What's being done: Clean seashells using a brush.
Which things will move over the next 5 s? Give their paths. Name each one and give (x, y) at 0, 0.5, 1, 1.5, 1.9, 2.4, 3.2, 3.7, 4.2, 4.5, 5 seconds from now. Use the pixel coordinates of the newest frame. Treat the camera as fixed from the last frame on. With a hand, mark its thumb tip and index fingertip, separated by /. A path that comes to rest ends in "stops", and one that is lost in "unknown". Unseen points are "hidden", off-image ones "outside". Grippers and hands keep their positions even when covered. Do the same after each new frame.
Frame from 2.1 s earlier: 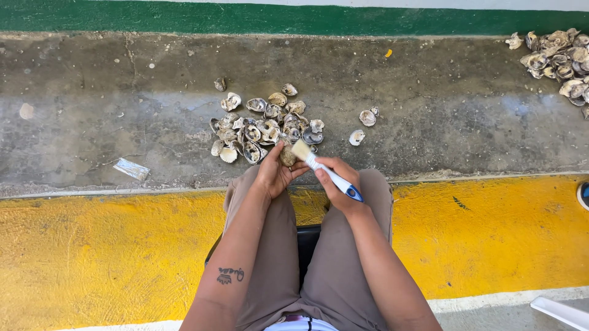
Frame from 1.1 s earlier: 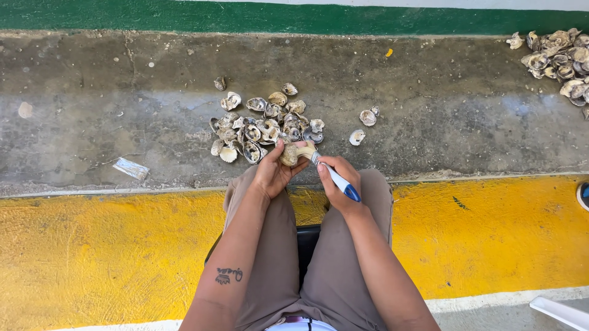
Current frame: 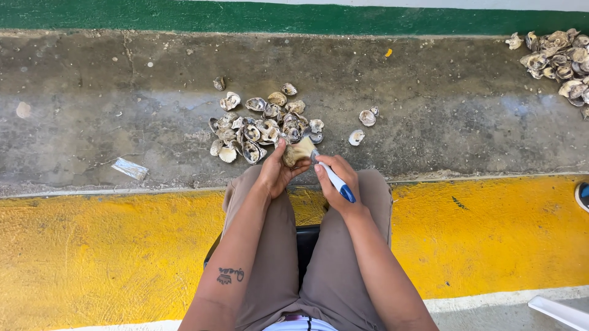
white and blue paintbrush: (327, 171) (325, 172) (326, 172) (325, 174) (345, 161) (333, 170) (323, 177) (318, 182) (336, 161) (306, 171) (327, 162)
small beige seashell: (290, 157) (291, 160) (291, 161) (291, 163) (292, 162) (289, 163) (284, 169) (279, 170) (288, 169) (290, 175) (308, 159)
left hand: (280, 139)/(304, 148) (279, 138)/(307, 150) (279, 140)/(308, 154) (281, 139)/(310, 155) (289, 152)/(304, 145) (277, 141)/(292, 140) (268, 137)/(293, 135) (259, 137)/(282, 131) (292, 152)/(283, 136) (277, 140)/(296, 137) (297, 153)/(311, 148)
right hand: (317, 166)/(317, 159) (315, 168)/(314, 161) (314, 168)/(314, 161) (316, 169)/(313, 162) (337, 158)/(338, 149) (326, 168)/(325, 159) (313, 174)/(311, 167) (308, 180)/(306, 172) (323, 160)/(326, 145) (293, 187)/(298, 164) (306, 173)/(320, 155)

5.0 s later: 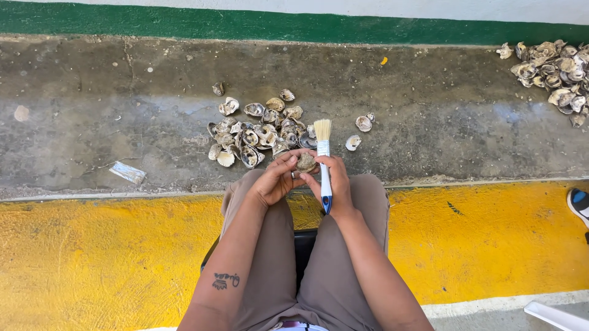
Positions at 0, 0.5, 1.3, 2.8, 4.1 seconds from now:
white and blue paintbrush: (325, 166) (326, 182) (326, 180) (330, 180) (325, 173)
small beige seashell: (306, 163) (294, 157) (290, 153) (294, 152) (289, 148)
left hand: (295, 157)/(309, 152) (288, 150)/(298, 150) (284, 147)/(293, 148) (288, 145)/(298, 150) (283, 146)/(294, 145)
right hand: (304, 177)/(318, 159) (320, 179)/(314, 175) (320, 176)/(314, 175) (325, 176)/(318, 173) (318, 172)/(318, 161)

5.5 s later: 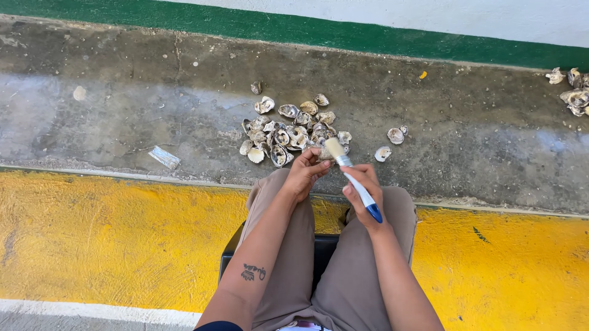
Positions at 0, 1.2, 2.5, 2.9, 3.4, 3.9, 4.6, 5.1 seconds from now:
left hand: (327, 162)/(325, 153) (322, 164)/(315, 157) (322, 163)/(315, 156) (322, 162)/(313, 156) (314, 154)/(310, 153) (312, 150)/(311, 153) (317, 154)/(313, 152) (317, 154)/(313, 151)

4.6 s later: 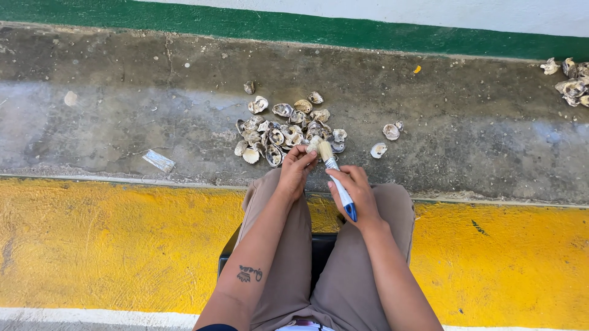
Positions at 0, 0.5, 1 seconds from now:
right hand: (331, 184)/(329, 171) (339, 182)/(338, 170) (324, 193)/(322, 182)

